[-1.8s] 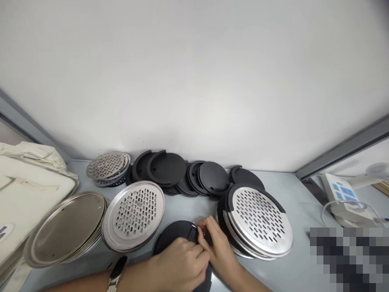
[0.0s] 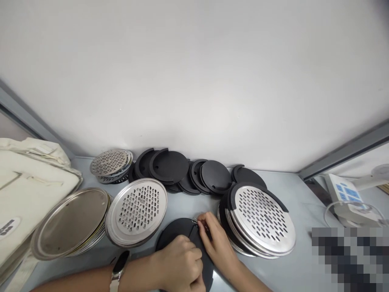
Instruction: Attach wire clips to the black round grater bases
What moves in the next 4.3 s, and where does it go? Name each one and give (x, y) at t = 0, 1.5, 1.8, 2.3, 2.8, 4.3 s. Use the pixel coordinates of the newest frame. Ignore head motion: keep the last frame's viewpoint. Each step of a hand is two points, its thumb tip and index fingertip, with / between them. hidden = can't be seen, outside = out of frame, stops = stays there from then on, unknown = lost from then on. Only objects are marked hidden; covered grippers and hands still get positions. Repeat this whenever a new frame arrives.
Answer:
left hand: (200, 272)/(193, 272) (204, 271)/(193, 271) (205, 267)/(193, 270) (205, 263)/(197, 268) (210, 267)/(200, 267) (208, 267)/(196, 270)
right hand: (202, 223)/(198, 227) (203, 226)/(199, 229) (203, 227)/(198, 229) (203, 228)/(198, 230) (204, 228)/(198, 230) (204, 227)/(203, 234)

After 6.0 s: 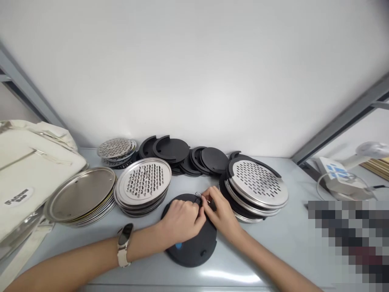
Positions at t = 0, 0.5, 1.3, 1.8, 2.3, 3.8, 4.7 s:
black round grater base with blue sticker: (189, 230) (187, 233) (180, 244) stops
small metal wire clip: (200, 196) (202, 205) (205, 217) stops
left hand: (200, 211)/(194, 216) (198, 213)/(195, 212) (194, 230)/(188, 228) (198, 230)/(193, 224) (200, 229)/(204, 219) stops
right hand: (204, 198)/(204, 204) (206, 206)/(205, 210) (208, 223)/(201, 214) (209, 224)/(203, 219) (209, 228)/(209, 232) (210, 225)/(212, 234) (209, 225)/(211, 234)

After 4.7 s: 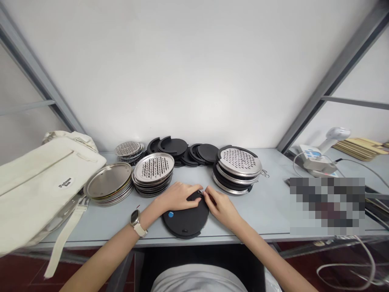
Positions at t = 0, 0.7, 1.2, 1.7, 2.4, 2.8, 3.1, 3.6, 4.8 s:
left hand: (198, 199)/(201, 191) (198, 198)/(203, 191) (198, 199)/(206, 191) (198, 199)/(206, 191) (197, 194)/(191, 195) (199, 203)/(192, 204) (199, 202)/(191, 203) (198, 200)/(190, 201) (198, 201)/(193, 202)

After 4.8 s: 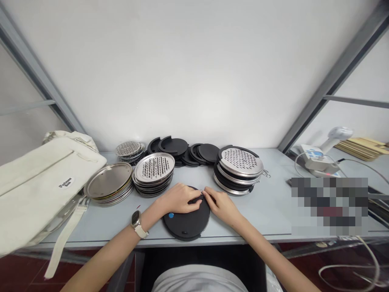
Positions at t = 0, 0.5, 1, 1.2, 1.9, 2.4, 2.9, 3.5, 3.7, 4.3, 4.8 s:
left hand: (199, 201)/(194, 202) (199, 200)/(199, 194) (199, 197)/(197, 192) (198, 197)/(195, 195) (199, 202)/(193, 201) (199, 200)/(193, 201) (196, 194)/(191, 195) (198, 200)/(193, 200) stops
right hand: (205, 193)/(208, 202) (206, 195)/(208, 203) (206, 196)/(210, 205) (207, 195)/(210, 205) (206, 195)/(209, 204) (207, 195)/(210, 203) (207, 195)/(214, 204) (213, 189)/(211, 194) (209, 191)/(211, 200) (205, 191)/(206, 200) (204, 191)/(206, 200)

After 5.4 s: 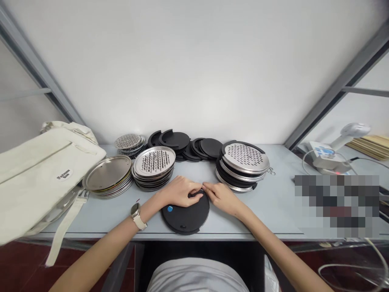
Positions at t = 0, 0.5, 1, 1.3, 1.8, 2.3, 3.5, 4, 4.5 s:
black round grater base with blue sticker: (185, 208) (185, 208) (191, 209) (192, 208) (188, 203) (188, 202) (186, 197) stops
small metal wire clip: (202, 187) (203, 187) (207, 186) (207, 186) (215, 191) (206, 182) (206, 186) stops
left hand: (200, 196)/(191, 196) (200, 196)/(192, 197) (203, 193)/(197, 195) (204, 193)/(198, 194) (199, 187)/(192, 189) (202, 194)/(195, 192) (201, 194)/(203, 187) stops
right hand: (204, 187)/(207, 197) (204, 187)/(208, 198) (209, 187)/(212, 197) (210, 187)/(214, 196) (217, 192)/(221, 200) (208, 183)/(214, 193) (207, 186)/(210, 193) stops

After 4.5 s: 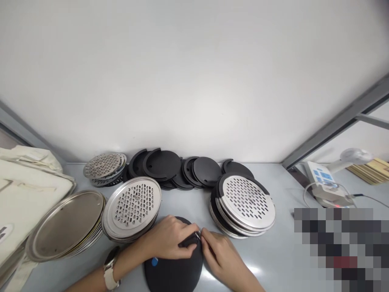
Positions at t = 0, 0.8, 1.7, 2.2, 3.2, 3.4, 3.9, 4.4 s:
left hand: (190, 246)/(193, 236) (190, 244)/(196, 235) (190, 246)/(196, 237) (190, 246)/(197, 236) (190, 246)/(197, 235) (191, 246)/(201, 232) (193, 246)/(201, 238) (193, 247)/(201, 239)
right hand: (201, 240)/(201, 247) (203, 239)/(204, 248) (203, 246)/(201, 249) (203, 243)/(201, 249) (201, 242)/(207, 257) stops

